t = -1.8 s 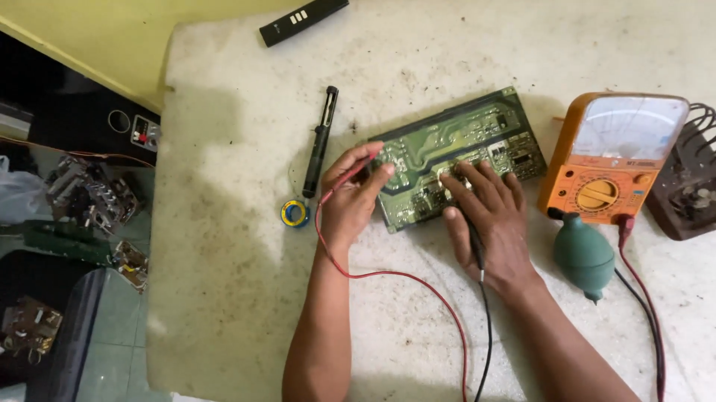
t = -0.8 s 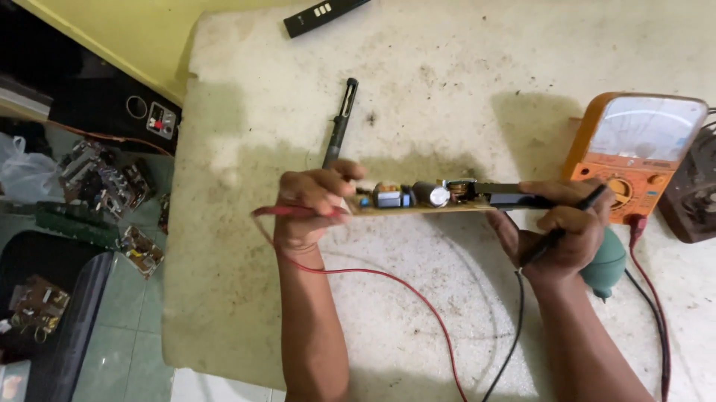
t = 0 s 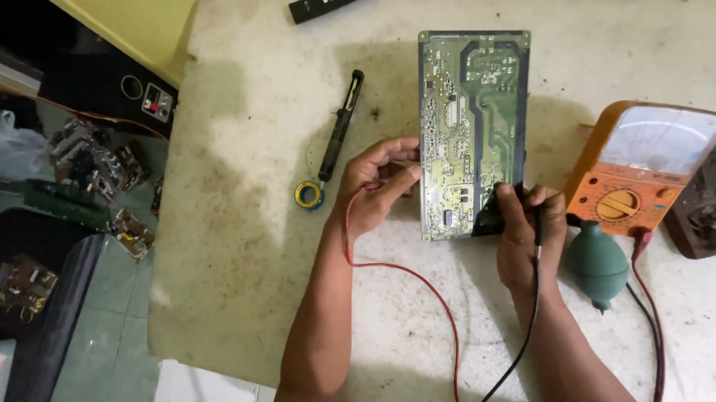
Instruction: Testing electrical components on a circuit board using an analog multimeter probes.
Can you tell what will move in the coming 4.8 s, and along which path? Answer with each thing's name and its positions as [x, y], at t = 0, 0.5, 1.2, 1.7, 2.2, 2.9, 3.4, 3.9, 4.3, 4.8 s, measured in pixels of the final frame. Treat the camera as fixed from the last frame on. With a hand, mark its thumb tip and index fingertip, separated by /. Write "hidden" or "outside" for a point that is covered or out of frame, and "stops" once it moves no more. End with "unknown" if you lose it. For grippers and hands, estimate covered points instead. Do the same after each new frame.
green circuit board: [473, 134] [461, 147] [470, 147] [473, 145] [476, 142] stops
red multimeter probe: [377, 184] [383, 182] [386, 180] [392, 177] [392, 175] [383, 194] [424, 185] [442, 204] [447, 214] [454, 220]
black multimeter probe: [538, 226] [506, 223] [491, 225] [493, 225] [531, 226] [528, 229] [520, 227] stops
left hand: [421, 172]/[417, 142] [419, 183]/[415, 152] [417, 179]/[426, 160] [427, 182]/[425, 145] [428, 175]/[425, 147] [416, 205]/[420, 193] [454, 186]/[455, 178] [466, 206]/[465, 195] [470, 208]/[472, 201] [474, 207]/[476, 202]
right hand: [506, 183]/[534, 202] [492, 193]/[507, 209] [465, 210]/[483, 210] [465, 207]/[479, 201] [507, 189]/[511, 183] [502, 207]/[505, 194] [494, 208]/[500, 197] [492, 204]/[497, 193] [490, 203]/[497, 194] [485, 207]/[493, 196]

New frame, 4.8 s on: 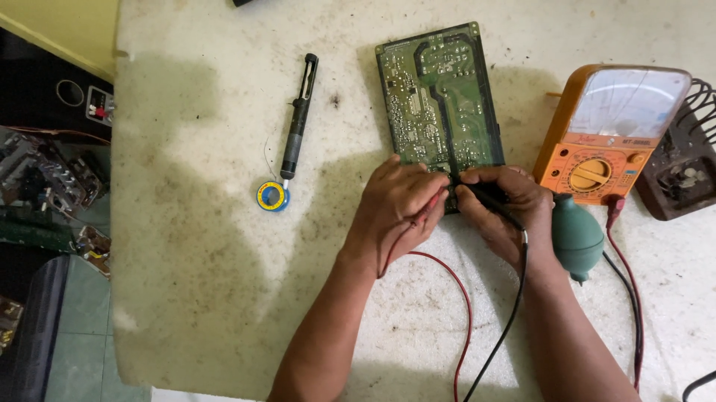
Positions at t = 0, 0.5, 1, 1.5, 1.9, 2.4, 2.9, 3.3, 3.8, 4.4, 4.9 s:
red multimeter probe: [427, 207] [399, 183] [366, 162] [400, 182] [401, 182] [406, 184] [408, 183] [406, 183] [405, 183] [412, 186] [424, 201]
black multimeter probe: [494, 204] [523, 208] [578, 217] [525, 224] [522, 220] [518, 217] [515, 217] [532, 219] [530, 217] [524, 217] [519, 219]
left hand: [446, 192]/[448, 186] [420, 179]/[424, 172] [388, 151]/[388, 143] [427, 180]/[427, 174] [427, 181]/[427, 176] [432, 182]/[433, 173] [433, 183]/[433, 171] [430, 184]/[429, 177] [430, 184]/[428, 179] [436, 187]/[437, 180] [443, 189]/[445, 180]
right hand: [458, 190]/[465, 178] [485, 177]/[495, 169] [561, 190]/[583, 188] [488, 205]/[491, 198] [489, 202]/[491, 195] [479, 201]/[480, 193] [479, 200]/[480, 190] [498, 199]/[499, 192] [499, 198]/[501, 191] [498, 200]/[498, 190] [492, 199]/[493, 189]

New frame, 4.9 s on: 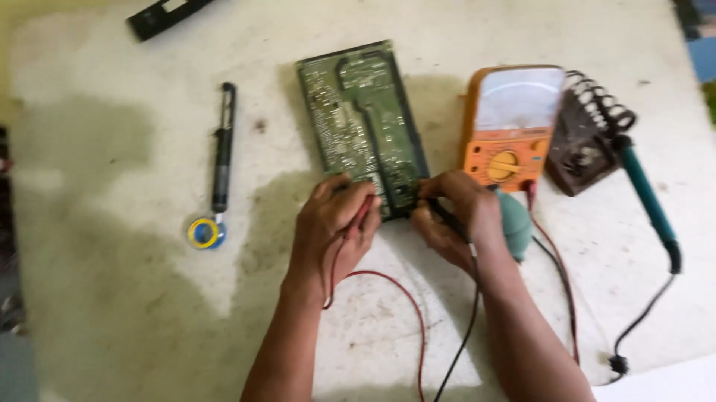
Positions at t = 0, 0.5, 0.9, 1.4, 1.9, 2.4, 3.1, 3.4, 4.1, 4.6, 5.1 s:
red multimeter probe: [359, 216] [358, 214] [366, 217] [363, 214] [361, 210] [358, 208] [334, 200] stops
black multimeter probe: [450, 219] [454, 218] [448, 219] [449, 219] [448, 219] [448, 219] [449, 218] [449, 219] [451, 222] [451, 221] [468, 219]
left hand: [376, 201]/[376, 192] [375, 200]/[376, 193] [377, 198]/[377, 193] [378, 196]/[375, 193] [378, 191]/[375, 188] [376, 190]/[374, 192] [355, 191]/[356, 188] [358, 190]/[357, 187] [361, 191]/[360, 188] [356, 191]/[356, 189] [354, 192]/[354, 189]
right hand: [423, 203]/[422, 194] [431, 202]/[427, 194] [424, 201]/[420, 194] [425, 200]/[421, 194] [423, 201]/[419, 195] [424, 200]/[419, 195] [424, 199]/[418, 195] [424, 200]/[420, 197] [426, 200]/[417, 194] [427, 203]/[417, 197] [435, 196]/[436, 188]

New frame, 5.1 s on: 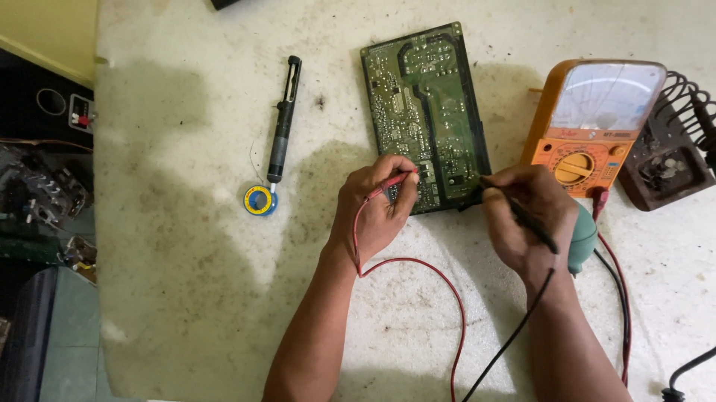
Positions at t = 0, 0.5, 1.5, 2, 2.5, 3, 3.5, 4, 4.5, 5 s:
green circuit board: [426, 118] [431, 119] [417, 232] [430, 347] [439, 331] [449, 312] stops
red multimeter probe: [390, 183] [360, 168] [362, 278] [365, 374] [351, 366] [381, 346] [408, 352] [408, 322] [427, 332] [425, 338]
black multimeter probe: [528, 219] [521, 207] [522, 302] [572, 339] [525, 369] [513, 366] [504, 398] [517, 351] [513, 364] [518, 375]
left hand: [413, 177]/[412, 173] [387, 158]/[387, 157] [390, 276]/[389, 265] [384, 373]/[383, 352] [373, 360]/[375, 338] [406, 342]/[403, 324] [438, 351]/[431, 330] [437, 317]/[432, 302] [457, 332]/[449, 309] [458, 333]/[453, 315]
right hand: [495, 191]/[496, 182] [511, 153]/[489, 146] [522, 269]/[466, 232] [606, 325]/[550, 299] [475, 355]/[499, 325] [463, 343]/[485, 322] [484, 372]/[477, 343] [483, 332]/[485, 312] [484, 335]/[479, 327] [480, 343]/[480, 333]

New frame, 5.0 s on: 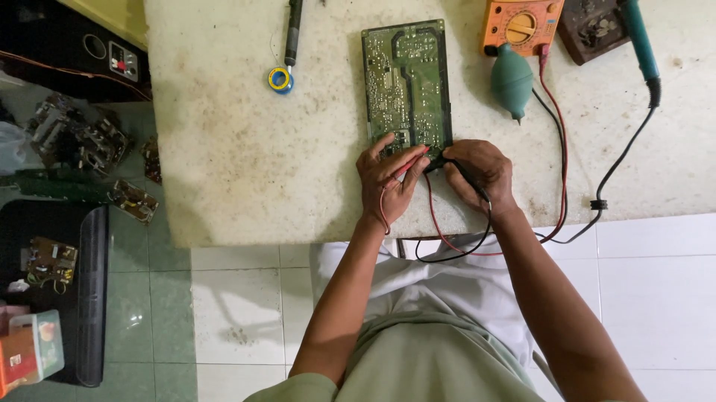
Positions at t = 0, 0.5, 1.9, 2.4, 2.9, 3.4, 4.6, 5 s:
left hand: [429, 161]/[425, 147] [429, 160]/[426, 147] [430, 161]/[428, 147] [430, 162]/[428, 149] [430, 161]/[427, 148] [430, 162]/[428, 148] [418, 155]/[411, 141] [421, 156]/[418, 144]

